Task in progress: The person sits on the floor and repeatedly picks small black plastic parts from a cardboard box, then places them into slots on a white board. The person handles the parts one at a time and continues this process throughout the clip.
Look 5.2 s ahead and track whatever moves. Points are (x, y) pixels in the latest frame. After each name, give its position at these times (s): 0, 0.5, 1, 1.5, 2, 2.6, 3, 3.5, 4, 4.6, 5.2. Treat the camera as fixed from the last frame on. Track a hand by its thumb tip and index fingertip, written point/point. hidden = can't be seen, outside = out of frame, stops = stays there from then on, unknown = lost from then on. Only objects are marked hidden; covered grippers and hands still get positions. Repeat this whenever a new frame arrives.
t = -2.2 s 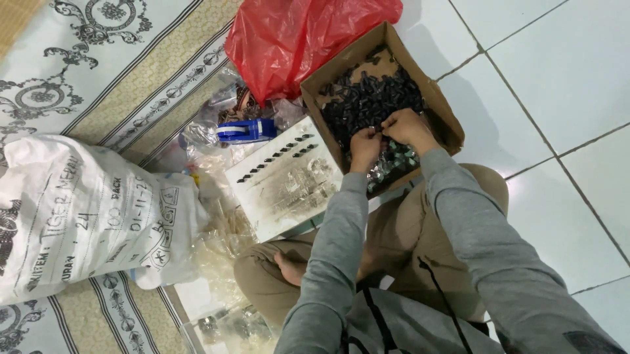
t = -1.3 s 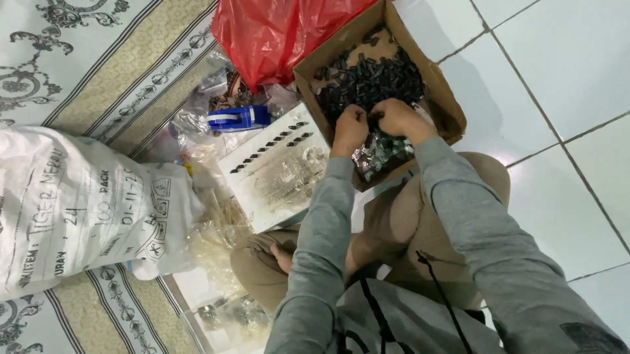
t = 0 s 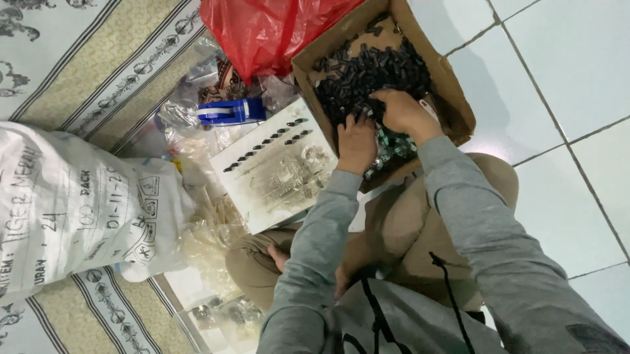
left hand: (367, 134)/(370, 128) (374, 135)/(374, 129) (377, 152)/(379, 142) (375, 148)/(371, 142) (376, 149)/(372, 144) (374, 156)/(376, 153) (377, 159)/(379, 153) (382, 163)/(381, 159) (381, 168)/(380, 165) (380, 167)/(380, 166) (373, 164)/(371, 154)
right hand: (390, 112)/(374, 97) (390, 91)/(383, 88) (395, 108)/(388, 106) (392, 109)/(382, 96) (380, 106)/(373, 100) (372, 106)/(379, 112) (371, 112)/(367, 109) (369, 107)/(374, 114) (373, 118)/(371, 113) (369, 113)/(367, 111) (369, 104)/(373, 104)

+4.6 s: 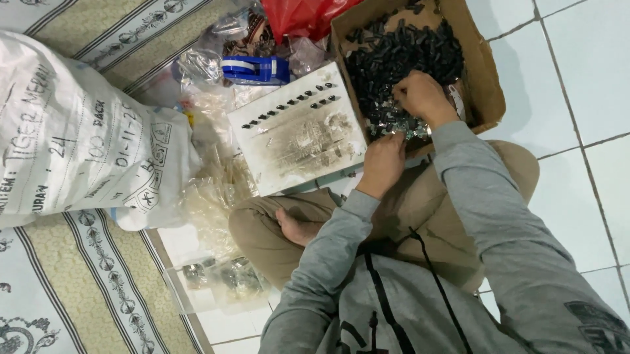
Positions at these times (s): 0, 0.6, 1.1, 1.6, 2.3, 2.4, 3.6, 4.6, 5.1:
small black plastic part: hidden hidden (345, 152) (333, 172) (333, 181) (333, 177) (317, 134) (303, 105) (305, 104)
left hand: (402, 145)/(401, 144) (401, 137)/(399, 128) (334, 160)/(337, 153) (318, 183)/(318, 175) (324, 192)/(323, 186) (322, 187)/(324, 181) (293, 176)/(287, 157) (302, 144)/(290, 118) (334, 147)/(333, 163)
right hand: (397, 92)/(395, 91) (401, 80)/(404, 82) (369, 134)/(367, 134) (329, 178)/(325, 176) (325, 192)/(325, 194) (325, 189)/(326, 189) (309, 146)/(307, 141) (298, 114)/(294, 107) (415, 80)/(418, 72)

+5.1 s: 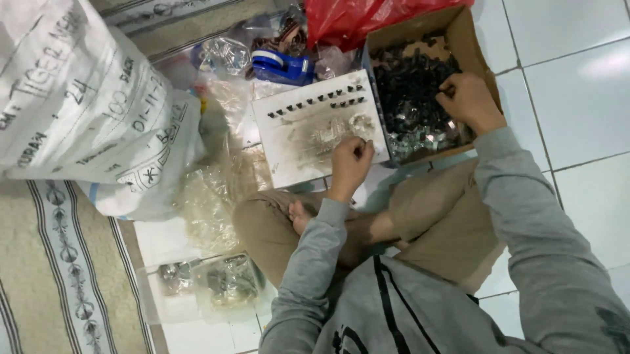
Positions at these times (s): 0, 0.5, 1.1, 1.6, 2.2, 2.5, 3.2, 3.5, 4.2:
small black plastic part: hidden hidden hidden hidden hidden hidden (413, 96) (423, 86) (350, 165)
small dark metal clip: hidden hidden hidden hidden hidden hidden hidden (427, 79) (369, 160)
left hand: (369, 142)/(365, 157) (416, 142)/(412, 143) (400, 107)/(400, 107) (397, 109)/(398, 111) (401, 106)/(401, 104) (408, 105)/(406, 104) (421, 97)/(417, 92) (419, 89)/(424, 83) (344, 169)/(348, 162)
right hand: (438, 96)/(440, 90) (424, 110)/(425, 106) (421, 106)/(414, 100) (421, 98)/(419, 110) (418, 92)/(414, 101) (422, 85)/(419, 86) (424, 87)/(420, 90) (431, 78)/(427, 81) (373, 159)/(372, 162)

